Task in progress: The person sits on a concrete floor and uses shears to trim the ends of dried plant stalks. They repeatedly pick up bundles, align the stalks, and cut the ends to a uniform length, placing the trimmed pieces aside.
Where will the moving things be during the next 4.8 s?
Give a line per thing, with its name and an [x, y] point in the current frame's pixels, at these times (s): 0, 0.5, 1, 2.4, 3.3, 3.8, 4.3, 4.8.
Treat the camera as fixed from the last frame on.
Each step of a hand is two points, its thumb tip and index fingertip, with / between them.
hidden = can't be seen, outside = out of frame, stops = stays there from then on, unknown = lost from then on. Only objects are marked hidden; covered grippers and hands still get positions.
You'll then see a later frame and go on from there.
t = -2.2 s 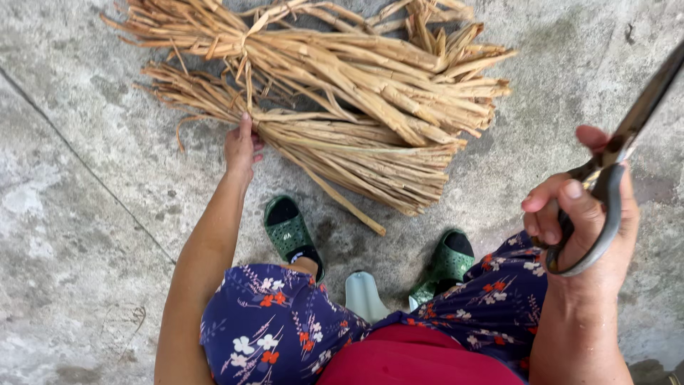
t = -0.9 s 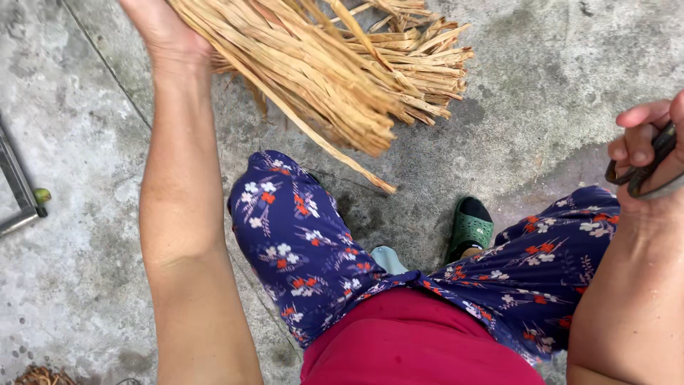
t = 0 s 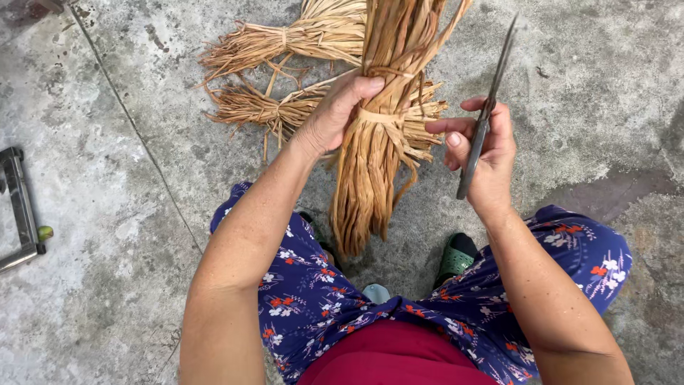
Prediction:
large metal shears: [486, 112] [479, 132] [448, 144] [434, 134] [457, 122] [520, 99] [528, 101] [463, 113]
large bundle of dried stalks: [385, 102] [404, 125] [406, 132] [397, 132] [404, 114] [383, 104] [393, 109] [415, 116]
twisted stalk tie strand: [390, 73] [413, 73] [410, 86] [405, 91] [418, 105] [437, 112] [448, 107] [425, 122]
left hand: [376, 84]/[399, 75] [396, 84]/[427, 95] [432, 127]/[432, 95] [424, 107]/[431, 107] [428, 104]/[424, 87] [404, 88]/[404, 79] [419, 94]/[404, 71] [439, 115]/[421, 82]
right hand: [450, 130]/[469, 108] [430, 142]/[464, 117] [429, 133]/[460, 114] [424, 141]/[436, 121] [431, 135]/[453, 119] [471, 120]/[493, 102] [476, 103]/[503, 104] [421, 131]/[453, 120]

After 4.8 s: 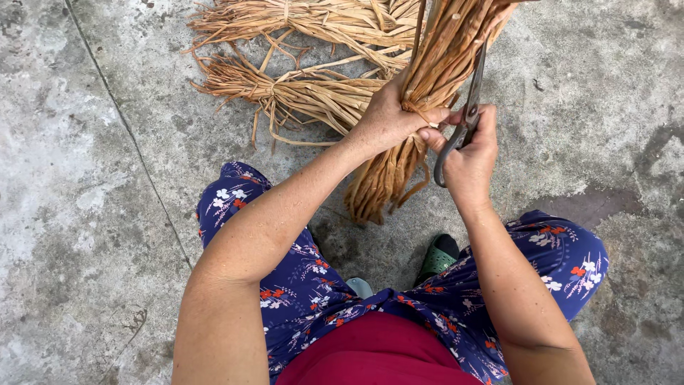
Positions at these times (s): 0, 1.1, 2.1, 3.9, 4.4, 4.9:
large metal shears: [469, 115] [474, 119] [433, 145] [624, 208] [616, 252] [608, 274]
large bundle of dried stalks: [419, 112] [409, 115] [377, 97] [199, 115] [276, 173] [305, 160]
twisted stalk tie strand: [427, 120] [446, 117] [412, 161] [534, 191] stops
left hand: [444, 114]/[428, 78] [434, 103]/[429, 84] [400, 70]/[399, 55] [93, 35]/[72, 38] [326, 193]/[330, 174] [367, 173]/[367, 166]
right hand: [425, 128]/[458, 121] [443, 123]/[467, 114] [422, 167]/[419, 164] [616, 168]/[624, 149] [610, 194]/[610, 183] [585, 214]/[594, 201]

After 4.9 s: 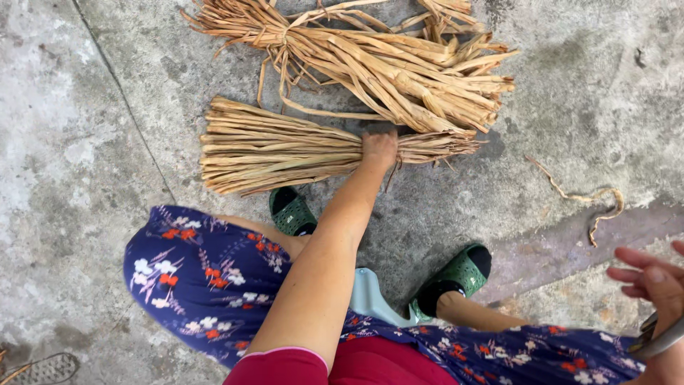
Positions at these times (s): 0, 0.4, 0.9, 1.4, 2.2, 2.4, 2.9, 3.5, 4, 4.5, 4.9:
large metal shears: [660, 337] [667, 294] [646, 273] [561, 231] [536, 204] [522, 197] [521, 192] [519, 202] [512, 203] [514, 217] [553, 218]
large bundle of dried stalks: [321, 150] [350, 81] [354, 130] [350, 151] [352, 193] stops
small bunch of dried stalks: hidden hidden hidden hidden [373, 89] [361, 64] [386, 67] [418, 107] [428, 124] [431, 137] [422, 130]
left hand: [392, 141]/[393, 132] [397, 81]/[394, 57] [381, 111]/[374, 80] [368, 129]/[377, 111] [371, 111]/[372, 84] [371, 79]/[361, 77] [414, 48]/[427, 62] [447, 129]/[443, 133] [453, 150]/[449, 150] [457, 165]/[451, 167] [447, 148]/[439, 154]
right hand: [657, 263]/[673, 244] [620, 263]/[641, 243] [594, 258]/[618, 234] [527, 240]/[560, 206] [506, 215]/[542, 184] [492, 209]/[528, 176] [482, 203]/[512, 172] [478, 217]/[507, 180] [474, 219]/[498, 195] [474, 231]/[501, 202] [513, 225]/[523, 209]

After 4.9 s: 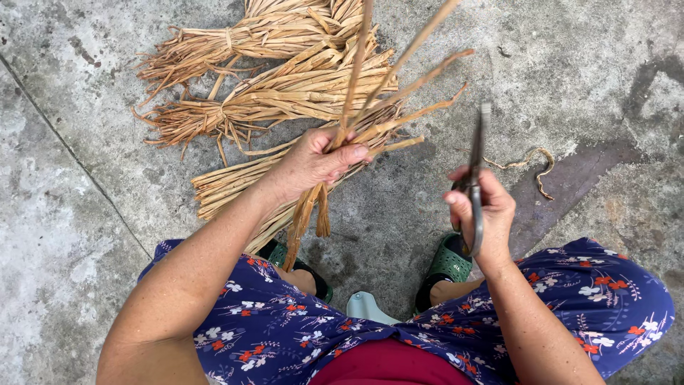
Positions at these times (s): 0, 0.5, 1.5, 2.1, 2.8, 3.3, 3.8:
large metal shears: [473, 176] [462, 168] [469, 170] [488, 169] [530, 155] [419, 159] [486, 151]
small bunch of dried stalks: [340, 144] [316, 148] [359, 156] [358, 146] [361, 144] [384, 134] [459, 147]
left hand: [362, 150]/[363, 159] [331, 155]/[340, 162] [376, 174]/[379, 179] [371, 161]/[374, 156] [373, 163]/[357, 146] [393, 62]/[406, 78] [369, 97]/[378, 60]
right hand: [445, 193]/[451, 180] [453, 179]/[442, 164] [439, 188]/[450, 163] [456, 179]/[468, 159] [489, 164]/[499, 152] [390, 195]/[412, 141] [453, 129]/[449, 118]

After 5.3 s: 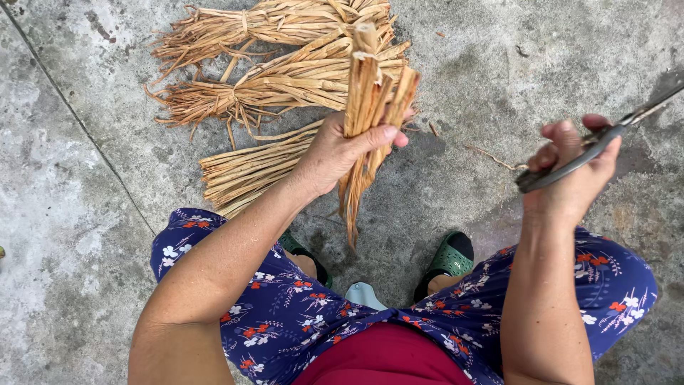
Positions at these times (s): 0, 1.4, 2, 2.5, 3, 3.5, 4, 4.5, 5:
large metal shears: [609, 134] [437, 166] [441, 164] [491, 169] [492, 150] [503, 138] [435, 170] [439, 167] [488, 161]
small bunch of dried stalks: [369, 128] [383, 148] [388, 148] [399, 162] [413, 179] [403, 174] [388, 158] [390, 157] [402, 169]
left hand: [393, 136]/[405, 118] [414, 158]/[414, 152] [419, 156]/[420, 150] [423, 172]/[433, 165] [425, 185]/[436, 188] [422, 184]/[433, 181] [409, 157]/[411, 150] [412, 157]/[412, 152] [421, 166]/[417, 155]
right hand: [556, 122]/[582, 116] [403, 197]/[433, 145] [413, 189]/[427, 165] [438, 175]/[465, 156] [440, 166]/[468, 142] [458, 164]/[470, 133] [404, 194]/[423, 150] [412, 186]/[420, 177] [425, 173]/[459, 147]

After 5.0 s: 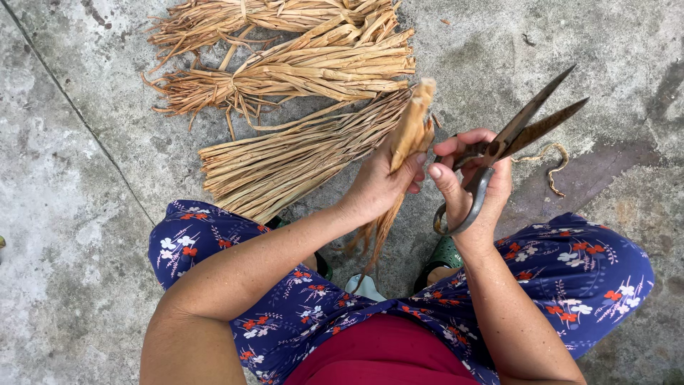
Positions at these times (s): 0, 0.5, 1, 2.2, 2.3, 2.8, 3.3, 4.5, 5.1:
large metal shears: [493, 152] [509, 139] [495, 146] [436, 165] [436, 165] [442, 164] [496, 150] [495, 137] [471, 150]
small bunch of dried stalks: [404, 160] [397, 159] [396, 154] [391, 148] [390, 148] [392, 154] [400, 155] [390, 168] [395, 164]
left hand: [423, 158]/[419, 146] [431, 182]/[425, 144] [426, 172]/[425, 157] [421, 157]/[414, 148] [420, 156]/[414, 148] [424, 168]/[417, 159] [421, 164]/[425, 159] [418, 161]/[418, 155] [417, 166]/[421, 153]
right hand: [427, 164]/[463, 138] [446, 161]/[475, 133] [436, 169]/[462, 134] [409, 188]/[420, 167] [409, 188]/[420, 169] [412, 185]/[424, 164] [439, 161]/[470, 138] [438, 161]/[465, 132] [426, 168]/[449, 135]

